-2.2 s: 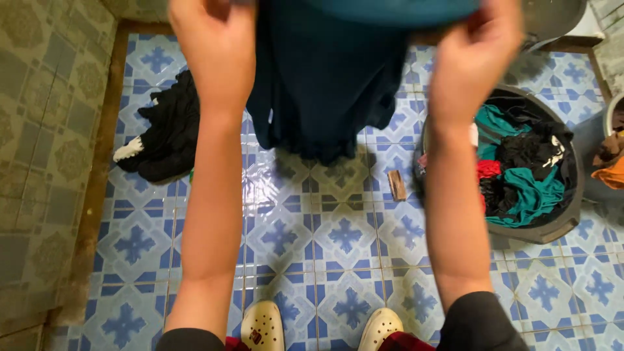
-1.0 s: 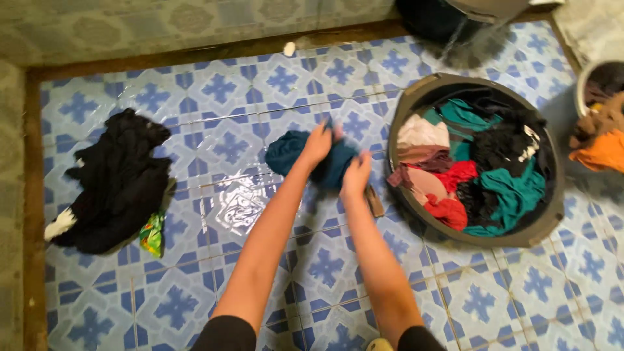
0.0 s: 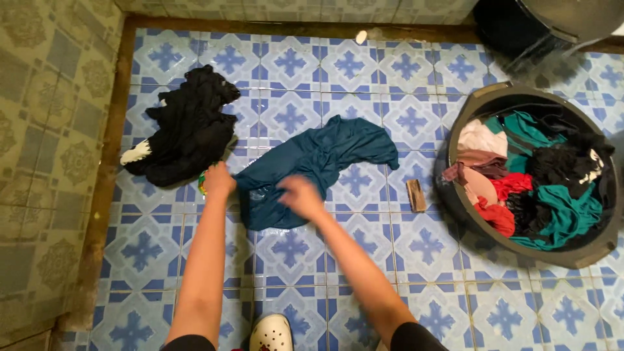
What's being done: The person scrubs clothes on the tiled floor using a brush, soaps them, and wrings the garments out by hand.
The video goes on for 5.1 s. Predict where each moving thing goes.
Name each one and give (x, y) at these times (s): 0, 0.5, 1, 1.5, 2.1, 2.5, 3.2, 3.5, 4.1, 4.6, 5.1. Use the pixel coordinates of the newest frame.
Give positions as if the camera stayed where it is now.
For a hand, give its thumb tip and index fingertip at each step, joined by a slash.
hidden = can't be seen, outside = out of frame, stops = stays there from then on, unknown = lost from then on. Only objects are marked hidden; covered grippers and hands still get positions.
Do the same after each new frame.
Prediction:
dark teal garment: (312, 161) (310, 159) (315, 162) (310, 160) (309, 161) (308, 167) (313, 172) (316, 167) (280, 165) (346, 117) (314, 173)
left hand: (228, 177)/(225, 164) (328, 183)/(315, 176) (306, 169)/(303, 165) (296, 166)/(306, 163) (297, 168)/(305, 173) (297, 218)/(281, 190) (278, 225)/(267, 197) (252, 183)/(251, 176) (222, 136)/(221, 143) (270, 117)/(265, 122) (246, 208)/(233, 212)
right hand: (283, 200)/(280, 187) (328, 168)/(332, 164) (341, 175)/(341, 167) (334, 168)/(327, 162) (321, 190)/(322, 173) (407, 144)/(398, 133) (334, 192)/(339, 149) (314, 212)/(320, 159) (327, 132)/(332, 131) (387, 115)/(389, 96) (320, 188)/(327, 164)

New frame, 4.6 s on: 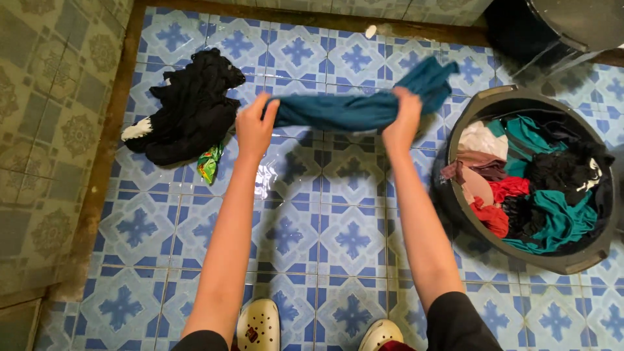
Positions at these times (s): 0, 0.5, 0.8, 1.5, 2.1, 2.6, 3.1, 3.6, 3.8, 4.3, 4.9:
dark teal garment: (351, 107) (314, 163) (310, 163) (314, 169) (314, 169) (314, 169) (314, 169) (314, 169) (314, 169) (314, 169) (310, 164)
wooden scrub brush: (410, 190) (410, 190) (410, 190) (410, 190) (347, 176) (329, 174) (322, 185) (316, 197) (339, 181) (343, 171) (292, 183)
green soap packet: (209, 165) (209, 165) (202, 157) (331, 196) (321, 181) (313, 192) (317, 191) (322, 194) (320, 198) (312, 192) (190, 192)
left hand: (276, 100)/(271, 105) (243, 192)/(230, 195) (229, 178)/(212, 160) (312, 211)/(313, 209) (316, 200)/(311, 189) (308, 202)/(306, 196) (307, 202)/(306, 197) (307, 202)/(305, 197) (311, 202)/(307, 200) (296, 198)/(296, 193) (285, 209)/(272, 184)
right hand: (391, 109)/(395, 90) (318, 178)/(327, 155) (306, 199)/(311, 175) (393, 195)/(416, 186) (345, 189)/(345, 173) (328, 190)/(321, 174) (321, 199)/(313, 184) (321, 202)/(312, 190) (340, 193)/(326, 180) (344, 179)/(334, 164) (301, 185)/(299, 171)

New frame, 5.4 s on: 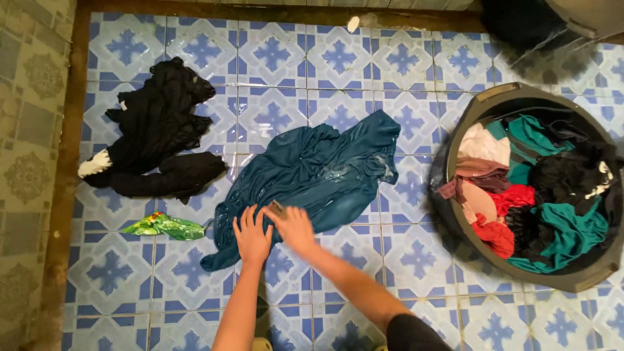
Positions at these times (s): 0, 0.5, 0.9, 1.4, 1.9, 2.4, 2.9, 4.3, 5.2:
dark teal garment: (307, 180) (314, 178) (314, 184) (313, 182) (310, 176) (325, 177) (322, 180) (311, 186) (306, 170)
wooden scrub brush: (279, 211) (291, 193) (367, 144) (381, 141) (356, 123) (358, 109) (353, 119) (326, 130) (280, 224)
left hand: (272, 226)/(262, 208) (273, 223)/(266, 206) (278, 224)/(275, 203) (290, 227)/(266, 198) (283, 220)/(255, 201) (270, 221)/(262, 209) (265, 226)/(259, 214) (259, 235)/(252, 223) (257, 233)/(256, 212)
right hand: (299, 204)/(299, 193) (287, 206)/(291, 202) (359, 144)/(361, 133) (369, 144)/(375, 130) (345, 126)/(347, 114) (346, 117)/(343, 103) (345, 126)/(342, 110) (319, 132)/(312, 126) (282, 236)/(267, 225)

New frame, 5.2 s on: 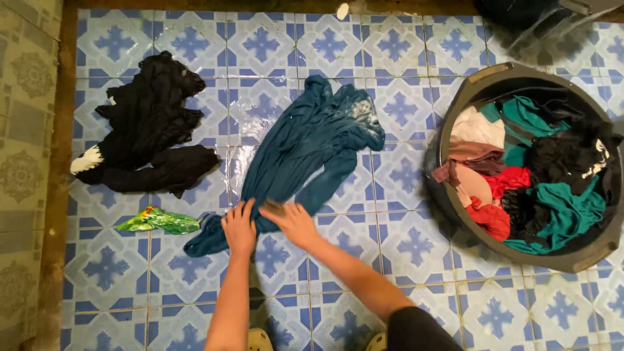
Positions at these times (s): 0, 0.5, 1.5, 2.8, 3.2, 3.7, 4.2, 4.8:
dark teal garment: (300, 156) (299, 157) (300, 154) (293, 172) (288, 177) (288, 196) (280, 217) (425, 59)
wooden scrub brush: (275, 210) (294, 202) (275, 178) (310, 105) (312, 136) (384, 174) (387, 194) (388, 192)
left hand: (252, 220)/(251, 198) (257, 222)/(253, 202) (261, 222)/(256, 203) (306, 205)/(279, 176) (286, 211)/(281, 190) (320, 168)/(282, 141) (355, 199)/(353, 177) (434, 28)/(412, 6)
right hand: (278, 221)/(263, 210) (303, 196)/(296, 187) (331, 128)/(327, 118) (310, 116)/(299, 105) (310, 148)/(300, 142) (377, 177)/(384, 162) (375, 200)/(382, 182) (375, 198)/(383, 181)

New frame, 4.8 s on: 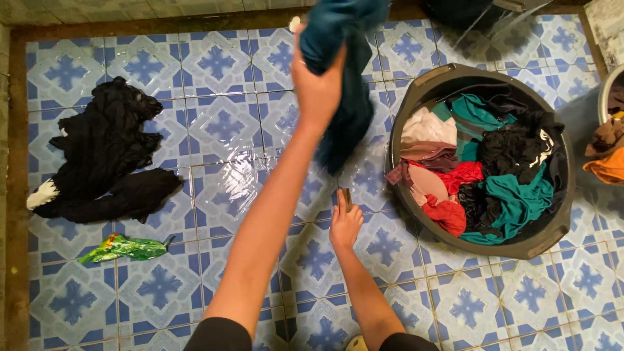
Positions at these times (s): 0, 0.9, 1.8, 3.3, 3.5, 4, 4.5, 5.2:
dark teal garment: (341, 73) (283, 167) (265, 187) (265, 184) (265, 187) (248, 218) (262, 226) (258, 188)
wooden scrub brush: (344, 200) (330, 200) (261, 137) (360, 191) (364, 198) stops
left hand: (346, 43)/(325, 24) (278, 229)/(247, 184) (231, 246)/(214, 238) (251, 234)/(226, 195) (278, 224)/(248, 179) (269, 229)/(249, 198) (277, 207)/(263, 194) (279, 222)/(270, 195)
right hand: (335, 207)/(340, 189) (322, 204)/(325, 188) (267, 147)/(255, 140) (347, 197)/(357, 178) (307, 219)/(318, 192) (256, 242)/(257, 195) (250, 229)/(256, 209) (247, 213)/(262, 157)

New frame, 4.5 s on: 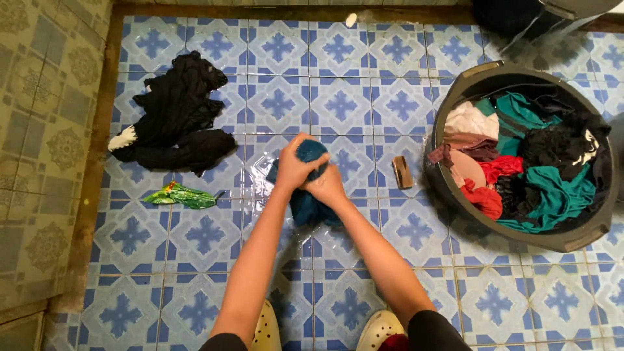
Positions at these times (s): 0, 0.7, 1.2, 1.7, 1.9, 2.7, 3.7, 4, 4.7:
dark teal garment: (310, 177) (310, 143) (285, 136) (294, 156) (295, 153) (291, 167) (313, 177) (316, 167) (313, 187)
left hand: (327, 157)/(315, 145) (325, 175)/(318, 153) (295, 143)/(293, 136) (301, 181)/(280, 127) (293, 156)/(275, 123) (284, 155)/(277, 151) (312, 188)/(308, 155) (318, 172)/(312, 153) (310, 209)/(311, 170)
right hand: (298, 181)/(304, 166) (301, 158)/(317, 114) (292, 181)/(296, 166) (293, 175)/(302, 141) (296, 177)/(304, 127) (286, 189)/(297, 181) (316, 187)/(313, 155) (316, 170)/(319, 146) (314, 195)/(314, 164)

